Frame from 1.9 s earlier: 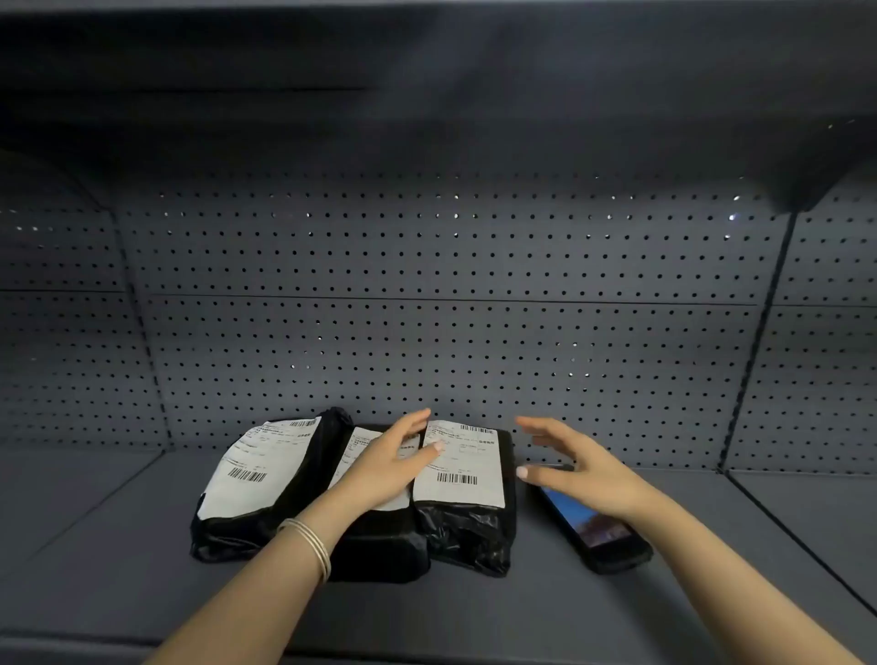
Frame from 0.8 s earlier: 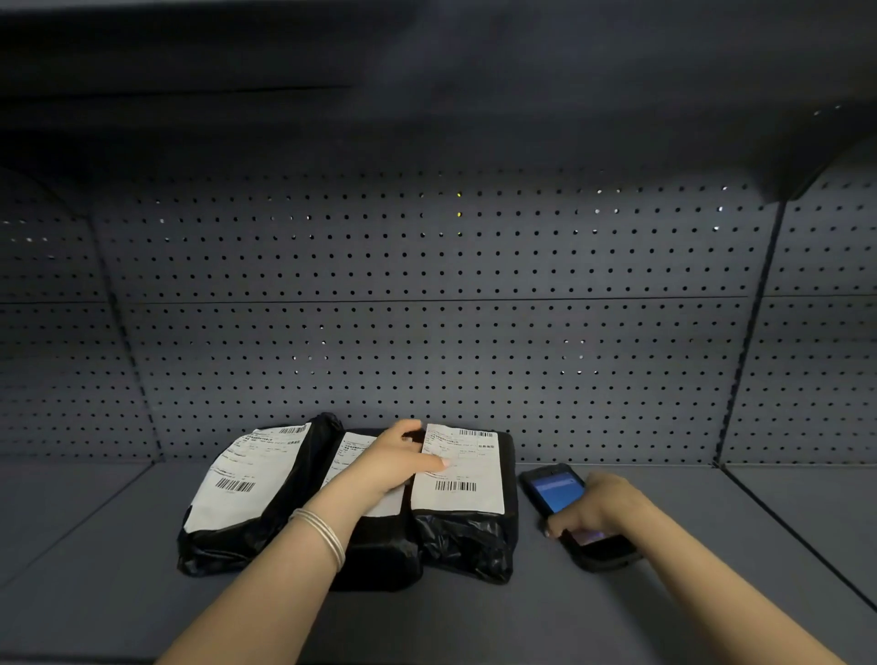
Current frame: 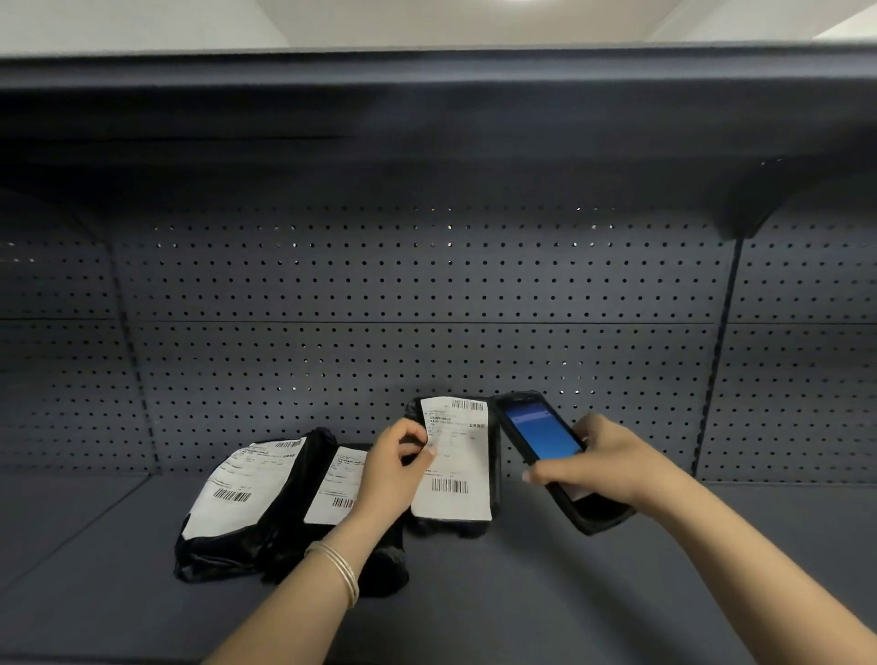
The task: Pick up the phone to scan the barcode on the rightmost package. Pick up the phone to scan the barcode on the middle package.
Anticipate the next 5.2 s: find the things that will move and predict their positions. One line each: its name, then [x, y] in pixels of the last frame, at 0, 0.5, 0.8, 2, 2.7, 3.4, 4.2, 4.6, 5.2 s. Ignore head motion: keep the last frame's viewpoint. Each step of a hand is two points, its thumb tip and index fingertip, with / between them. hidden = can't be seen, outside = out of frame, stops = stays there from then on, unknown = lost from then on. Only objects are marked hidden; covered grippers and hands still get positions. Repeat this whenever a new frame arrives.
black handheld phone scanner: [562, 461] [571, 522] [587, 543] [570, 505] [455, 470] [386, 472] [374, 469] [366, 481] [364, 500]
black package with white label: [454, 465] [458, 482] [459, 485] [457, 501] [441, 526] stops
boxy black package with white label: [343, 513] [343, 513] [343, 513] [343, 513] [343, 513] [343, 513] [318, 473] [325, 460] [333, 467]
left hand: [433, 451]/[426, 450] [430, 475]/[430, 429] [431, 480]/[432, 434] [423, 474]/[420, 438] [361, 452]/[355, 429] [342, 455]/[337, 457] [303, 413]/[307, 423] [310, 409]/[316, 415] [311, 418]/[315, 422]
right hand: [524, 480]/[562, 457] [519, 541]/[571, 520] [525, 560]/[591, 532] [513, 515]/[571, 484] [417, 485]/[481, 455] [349, 485]/[425, 463] [340, 492]/[414, 458] [327, 507]/[410, 474] [331, 515]/[416, 503]

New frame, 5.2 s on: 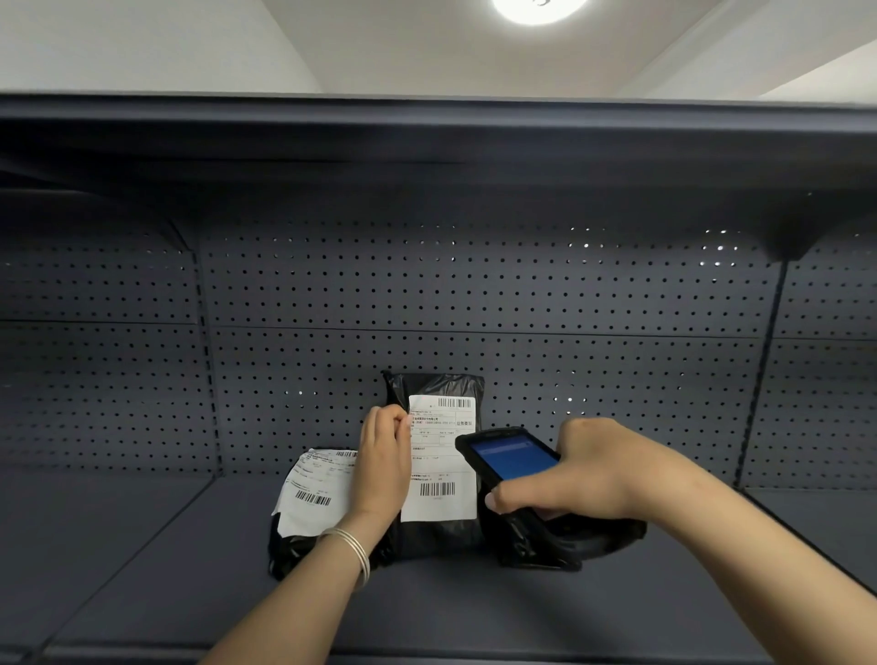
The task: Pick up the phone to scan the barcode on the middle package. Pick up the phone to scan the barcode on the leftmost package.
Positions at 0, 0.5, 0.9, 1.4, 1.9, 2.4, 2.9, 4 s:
black handheld phone scanner: [534, 485] [523, 472] [497, 450] [478, 444] [391, 457] [375, 454] [355, 469] [381, 472]
boxy black package with white label: [438, 465] [435, 464] [440, 490] [439, 519] stops
soft black package with white label: [318, 509] [318, 509] [318, 509] [318, 509] [334, 514] [314, 459] [318, 461] [324, 487]
left hand: [403, 420]/[405, 424] [397, 410]/[400, 420] [402, 427]/[404, 437] [384, 443]/[374, 446] [313, 461]/[298, 478] [298, 416]/[296, 436] [298, 422]/[310, 412] [308, 431]/[293, 456]
right hand: [488, 501]/[564, 491] [481, 492]/[540, 467] [469, 478]/[510, 443] [450, 472]/[490, 438] [361, 486]/[408, 449] [336, 477]/[396, 447] [315, 492]/[376, 480] [337, 492]/[398, 470]

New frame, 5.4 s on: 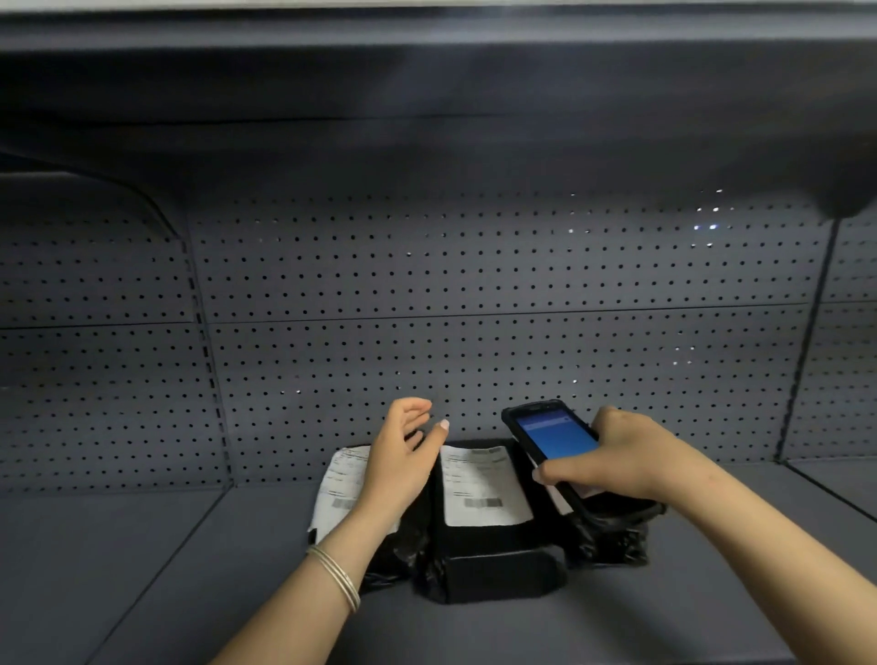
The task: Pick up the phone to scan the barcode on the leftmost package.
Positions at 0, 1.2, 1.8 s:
black handheld phone scanner: [575, 461] [679, 509] [671, 515]
left hand: [449, 423]/[439, 406] [677, 431]/[659, 417] [664, 438]/[648, 424]
right hand: [539, 476]/[591, 457] [666, 523]/[691, 485] [635, 503]/[684, 484]

